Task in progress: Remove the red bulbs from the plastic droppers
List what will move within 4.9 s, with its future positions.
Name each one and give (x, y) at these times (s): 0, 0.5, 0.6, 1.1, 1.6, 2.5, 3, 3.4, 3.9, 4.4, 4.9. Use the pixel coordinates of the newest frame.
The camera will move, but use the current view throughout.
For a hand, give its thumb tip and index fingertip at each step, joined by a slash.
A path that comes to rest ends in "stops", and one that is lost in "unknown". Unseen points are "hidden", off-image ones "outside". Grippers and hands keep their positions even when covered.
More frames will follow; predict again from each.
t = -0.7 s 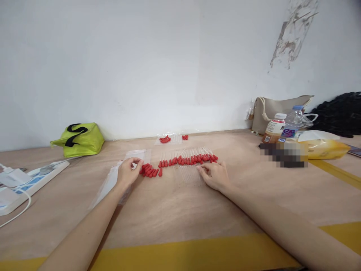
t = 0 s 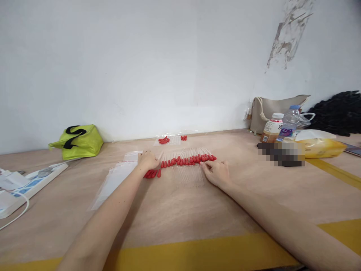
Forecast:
red rubber bulb: (158, 164) (176, 173) (178, 176) (179, 178) (165, 177) (149, 170) hidden hidden hidden hidden hidden
clear dropper tube: (161, 155) (186, 172) (186, 175) (186, 178) (191, 175) (200, 170) hidden hidden hidden hidden hidden
red rubber bulb: hidden hidden hidden hidden hidden hidden hidden (171, 161) (171, 159) (182, 175) (183, 180)
clear dropper tube: hidden hidden hidden hidden hidden hidden hidden hidden (178, 153) (191, 175) (189, 180)
left hand: (158, 159)/(155, 163) (173, 175)/(174, 176) (175, 177)/(175, 179) (179, 180)/(179, 179) (166, 177)/(168, 181) (155, 169)/(154, 169) (157, 166)/(157, 161) (175, 162)/(170, 161) (170, 160)/(168, 161) (179, 176)/(178, 175) (183, 180)/(181, 180)
right hand: (203, 163)/(206, 171) (194, 174)/(191, 164) (192, 176)/(189, 169) (191, 178)/(190, 179) (196, 176)/(195, 178) (200, 169)/(197, 170) (191, 184)/(195, 175) (191, 185)/(194, 174) (199, 166)/(199, 161) (193, 177)/(190, 172) (192, 180)/(190, 180)

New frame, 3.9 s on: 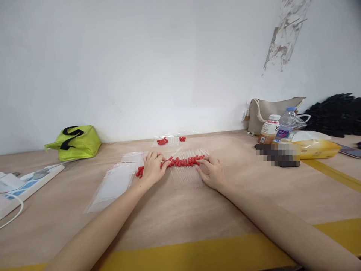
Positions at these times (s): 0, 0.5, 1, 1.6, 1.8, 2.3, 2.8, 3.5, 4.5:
red rubber bulb: (161, 165) (161, 165) (161, 165) (161, 165) (161, 165) (161, 165) (161, 165) (162, 165) (174, 173)
clear dropper tube: hidden hidden hidden hidden hidden hidden hidden (164, 157) (178, 160)
red rubber bulb: (170, 160) (180, 176) (181, 181) (168, 175) (152, 160) (136, 168) (138, 171) hidden hidden
clear dropper tube: (176, 154) (189, 176) (187, 181) (196, 167) (196, 164) (197, 171) hidden hidden hidden
left hand: (169, 161)/(166, 162) (177, 177)/(176, 176) (181, 181)/(180, 181) (167, 175)/(170, 175) (150, 163)/(153, 159) (137, 166)/(135, 166) (136, 164)/(136, 163) (162, 162)/(157, 165) (174, 169)/(172, 170)
right hand: (198, 167)/(197, 162) (191, 178)/(189, 173) (190, 181)/(188, 181) (200, 168)/(197, 168) (201, 165)/(198, 165) (198, 170)/(195, 171) (188, 181)/(192, 172) (202, 166)/(199, 164) (196, 166)/(191, 161)

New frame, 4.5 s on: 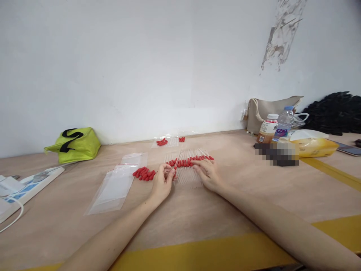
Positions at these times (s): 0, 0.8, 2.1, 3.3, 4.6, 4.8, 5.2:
red rubber bulb: (174, 174) (180, 176) (158, 175) hidden hidden hidden hidden
clear dropper tube: (178, 160) (185, 176) (206, 165) hidden hidden hidden hidden
red rubber bulb: hidden hidden (164, 167) (165, 165) (180, 183) (179, 185) (178, 186)
clear dropper tube: hidden hidden hidden (168, 158) (184, 182) (186, 184) (185, 185)
left hand: (174, 170)/(171, 171) (181, 179)/(184, 175) (161, 175)/(162, 169) (165, 165)/(161, 168) (180, 184)/(181, 180) (179, 185)/(177, 185) (177, 185)/(176, 188)
right hand: (196, 166)/(191, 162) (187, 178)/(185, 175) (208, 167)/(206, 167) (205, 162)/(204, 167) (189, 182)/(188, 181) stops

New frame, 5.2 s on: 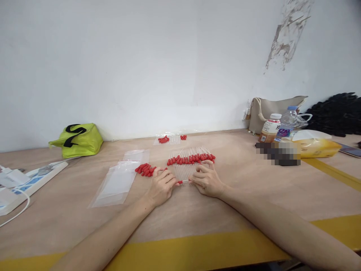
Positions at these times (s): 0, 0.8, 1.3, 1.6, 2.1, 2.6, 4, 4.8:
red rubber bulb: (180, 182) (144, 160) (140, 167) hidden hidden hidden hidden hidden
clear dropper tube: (187, 181) (197, 166) hidden hidden hidden hidden hidden hidden
red rubber bulb: hidden (169, 162) (169, 162) (169, 162) (169, 161) (178, 176) (180, 178) (157, 170)
left hand: (179, 181)/(178, 184) (143, 163)/(142, 157) (146, 165)/(143, 164) (157, 163)/(155, 165) (169, 162)/(166, 165) (174, 177)/(176, 176) (177, 178)/(181, 179) (162, 169)/(160, 170)
right hand: (191, 180)/(190, 181) (198, 166)/(197, 167) (191, 179)/(193, 172) (190, 181)/(192, 172) (206, 158)/(208, 168) (194, 176)/(191, 162) (194, 175)/(194, 177) (192, 172)/(192, 170)

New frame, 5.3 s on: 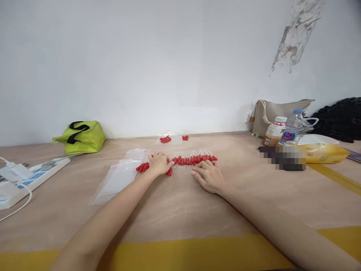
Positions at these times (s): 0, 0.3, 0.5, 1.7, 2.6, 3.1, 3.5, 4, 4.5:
red rubber bulb: (173, 161) (172, 159) (166, 158) (179, 177) (178, 179) (155, 162) (156, 171) hidden hidden
clear dropper tube: hidden hidden (169, 150) (186, 176) (186, 179) (198, 165) (195, 172) hidden hidden
left hand: (174, 162)/(169, 164) (172, 161)/(167, 164) (165, 160)/(163, 163) (179, 177)/(181, 178) (173, 177)/(175, 182) (153, 165)/(156, 158) (162, 173)/(160, 172) (170, 162)/(166, 163) unknown
right hand: (193, 173)/(192, 171) (199, 166)/(199, 170) (199, 166)/(197, 164) (192, 176)/(186, 176) (196, 177)/(192, 177) (202, 166)/(199, 166) (194, 174)/(194, 172) (193, 176)/(194, 170) (202, 164)/(203, 168)

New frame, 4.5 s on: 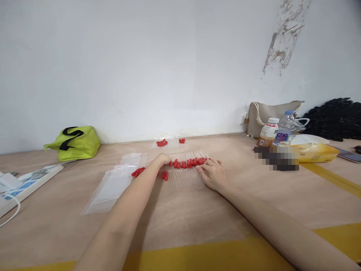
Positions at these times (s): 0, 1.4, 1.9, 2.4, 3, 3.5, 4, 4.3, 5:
red rubber bulb: hidden (180, 184) (179, 185) (155, 162) (133, 171) (135, 171) hidden hidden hidden
clear dropper tube: hidden (186, 184) (186, 184) (197, 170) (195, 176) hidden hidden hidden hidden
red rubber bulb: hidden hidden hidden hidden (175, 163) (175, 163) (174, 163) (175, 168) (177, 184)
right hand: (199, 167)/(200, 171) (188, 183)/(187, 183) (189, 184)/(189, 185) (198, 171)/(195, 170) (195, 176)/(194, 174) (193, 177)/(194, 173) (204, 163)/(204, 168) (206, 162)/(206, 167) (189, 182)/(185, 179)

